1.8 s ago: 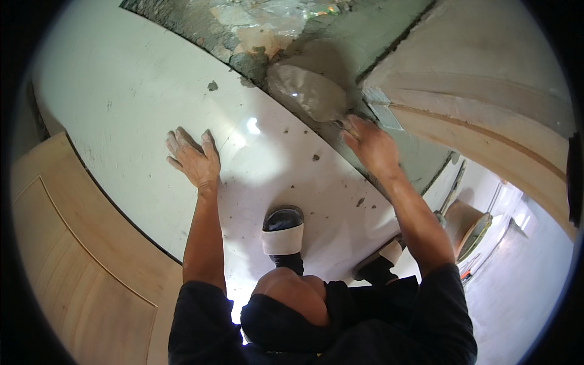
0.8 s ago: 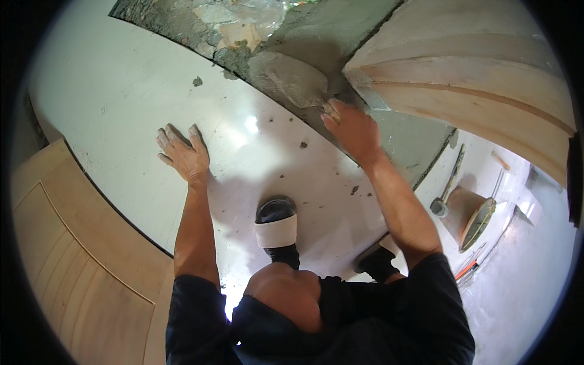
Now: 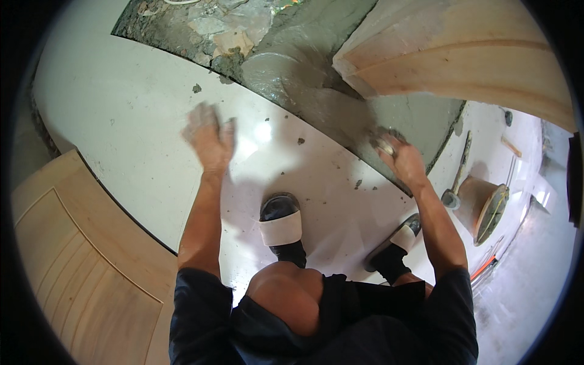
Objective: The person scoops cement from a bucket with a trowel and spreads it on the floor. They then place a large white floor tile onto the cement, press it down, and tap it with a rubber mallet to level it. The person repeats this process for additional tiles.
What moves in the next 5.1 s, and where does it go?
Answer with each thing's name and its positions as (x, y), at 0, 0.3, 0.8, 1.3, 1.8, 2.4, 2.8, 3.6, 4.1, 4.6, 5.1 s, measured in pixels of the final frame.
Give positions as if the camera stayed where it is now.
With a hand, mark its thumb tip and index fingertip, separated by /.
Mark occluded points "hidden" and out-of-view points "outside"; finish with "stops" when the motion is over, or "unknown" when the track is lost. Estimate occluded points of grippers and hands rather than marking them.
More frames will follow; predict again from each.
pointed metal trowel with wooden handle: (352, 122) (357, 124) (371, 136) (372, 127) (361, 128) (453, 193) (507, 238) (497, 247) (403, 336) (381, 309) (391, 305)
left hand: (231, 121)/(209, 105) (268, 106)/(252, 87) (265, 115)/(249, 94) (279, 131)/(264, 110) (287, 153)/(272, 131) (295, 149)/(300, 141) (284, 157)/(278, 147) (453, 177)/(442, 168) (409, 159)/(398, 151) (403, 296)/(402, 287) (397, 305)/(398, 290)
right hand: (378, 152)/(381, 136) (383, 159)/(388, 145) (391, 168)/(397, 155) (392, 160)/(396, 147) (381, 152)/(383, 138) (462, 233)/(460, 220) (486, 261)/(491, 258) (485, 263)/(481, 262) (389, 350)/(385, 352) (372, 319)/(368, 320) (381, 319)/(375, 319)

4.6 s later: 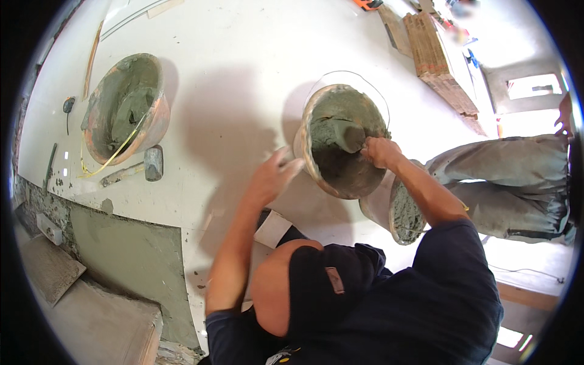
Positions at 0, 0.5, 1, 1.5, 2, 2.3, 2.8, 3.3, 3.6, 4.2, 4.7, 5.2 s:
pointed metal trowel with wooden handle: (348, 137) (326, 149) (323, 143) (333, 158) (342, 141) (214, 206) (179, 321) (187, 324) (158, 327) (168, 329) (186, 319) (199, 316)
left hand: (293, 167)/(285, 159) (310, 171)/(293, 162) (306, 170)/(299, 163) (306, 172)/(298, 165) (273, 230)/(261, 221) (232, 331)/(221, 327) (256, 356)/(259, 356) outside stops
right hand: (364, 152)/(369, 150) (351, 165)/(357, 163) (346, 158)/(354, 153) (358, 176)/(362, 174) (375, 157)/(377, 153) (247, 196)/(248, 184) (191, 315)/(181, 308) (193, 325)/(186, 314) (174, 330)/(171, 320) (180, 335)/(187, 330) (198, 327)/(203, 319) (200, 321)/(203, 313)

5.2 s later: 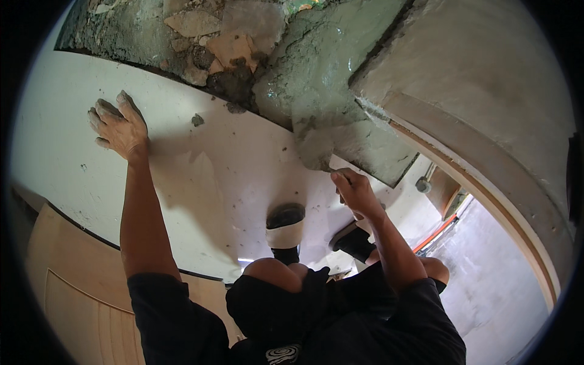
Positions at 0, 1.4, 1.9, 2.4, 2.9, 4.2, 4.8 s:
pointed metal trowel with wooden handle: (316, 151) (327, 50) (309, 46) (321, 168) (416, 269) hidden hidden
left hand: (122, 95)/(96, 102) (127, 101)/(100, 105) (126, 99)/(100, 105) (119, 92)/(96, 95) (283, 164)/(277, 148) (411, 347)/(387, 347) (488, 264)/(483, 259)
right hand: (337, 177)/(337, 181) (327, 92)/(343, 89) (307, 95)/(323, 91) (381, 235)/(388, 216) (411, 298)/(411, 298) (392, 322)/(381, 326) (474, 262)/(468, 260)

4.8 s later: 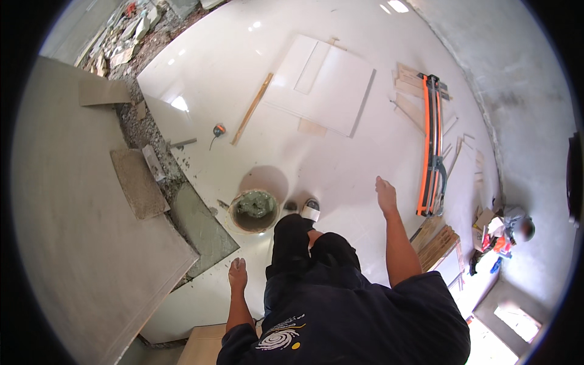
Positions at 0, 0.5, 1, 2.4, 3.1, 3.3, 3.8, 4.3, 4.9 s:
large white floor tile with rectangular notch: (325, 86) (325, 86) (318, 93) (318, 97) (332, 111) (320, 132) (267, 192) (246, 252) (241, 294)
left hand: (241, 260)/(238, 259) (252, 136)/(249, 138) (273, 93)/(266, 92) (262, 83)/(260, 93) (253, 177)/(264, 190) (247, 224)/(264, 230) (249, 298)/(266, 295) (249, 328)/(264, 324) (232, 346)/(245, 346)
right hand: (379, 178)/(378, 182) (370, 147)/(370, 155) (366, 115)/(367, 120) (375, 116)/(376, 125) (411, 93)/(417, 106) (391, 82)/(399, 91) (291, 100)/(308, 102) (245, 190)/(264, 183) (245, 258)/(262, 252)

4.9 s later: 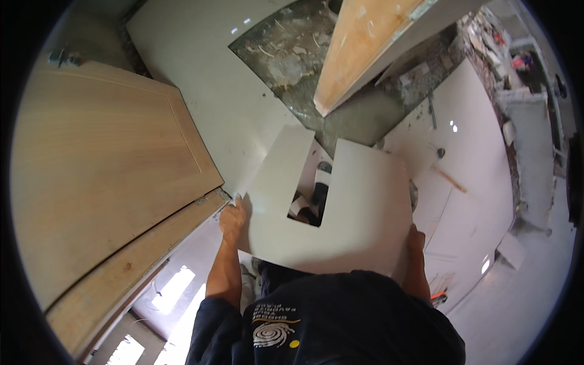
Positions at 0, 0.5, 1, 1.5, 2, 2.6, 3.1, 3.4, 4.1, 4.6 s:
large white floor tile with rectangular notch: (339, 205) (290, 180) (278, 169) (279, 166) (283, 161) (287, 158) (291, 154) (291, 154) (296, 150) (300, 147)
left hand: (238, 197)/(233, 212) (214, 140)/(206, 155) (217, 125)/(209, 136) (222, 127)/(216, 138) (226, 127)/(222, 139) (229, 128)/(228, 138) (232, 127)/(231, 136) (232, 127)/(232, 137) (238, 122)/(237, 130) (243, 120)/(243, 128)
right hand: (413, 225)/(411, 236) (359, 228)/(352, 240) (331, 222)/(328, 228) (323, 217)/(319, 223) (322, 212)/(319, 214) (322, 209)/(318, 210) (323, 204)/(318, 205) (324, 205)/(317, 205) (329, 201)/(320, 202) (334, 198)/(324, 200)

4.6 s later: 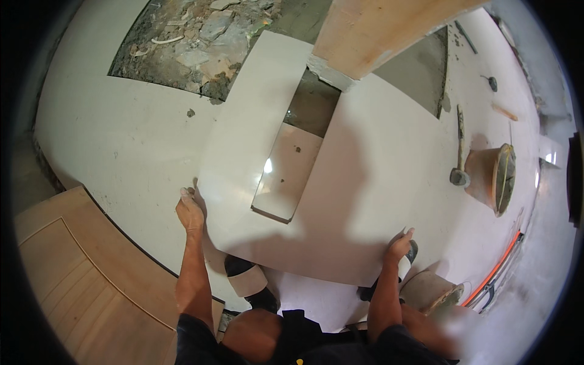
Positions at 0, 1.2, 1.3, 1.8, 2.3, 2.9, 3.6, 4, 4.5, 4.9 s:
large white floor tile with rectangular notch: (319, 178) (332, 145) (333, 141) (335, 133) stops
left hand: (181, 188)/(193, 197) (194, 138)/(203, 148) (195, 133)/(203, 142) (201, 119)/(203, 129) (206, 116)/(195, 130) (211, 121)/(202, 127) (215, 100)/(203, 108) (231, 77)/(217, 83) (227, 73)/(213, 86) (216, 74)/(207, 93)
right hand: (412, 229)/(396, 238) (428, 195)/(410, 203) (428, 190)/(412, 198) (429, 181)/(415, 188) (425, 180)/(410, 186) (424, 179)/(410, 186) (421, 181)/(408, 189) (422, 183)/(413, 191) (418, 183)/(414, 191) (421, 181)/(411, 195)

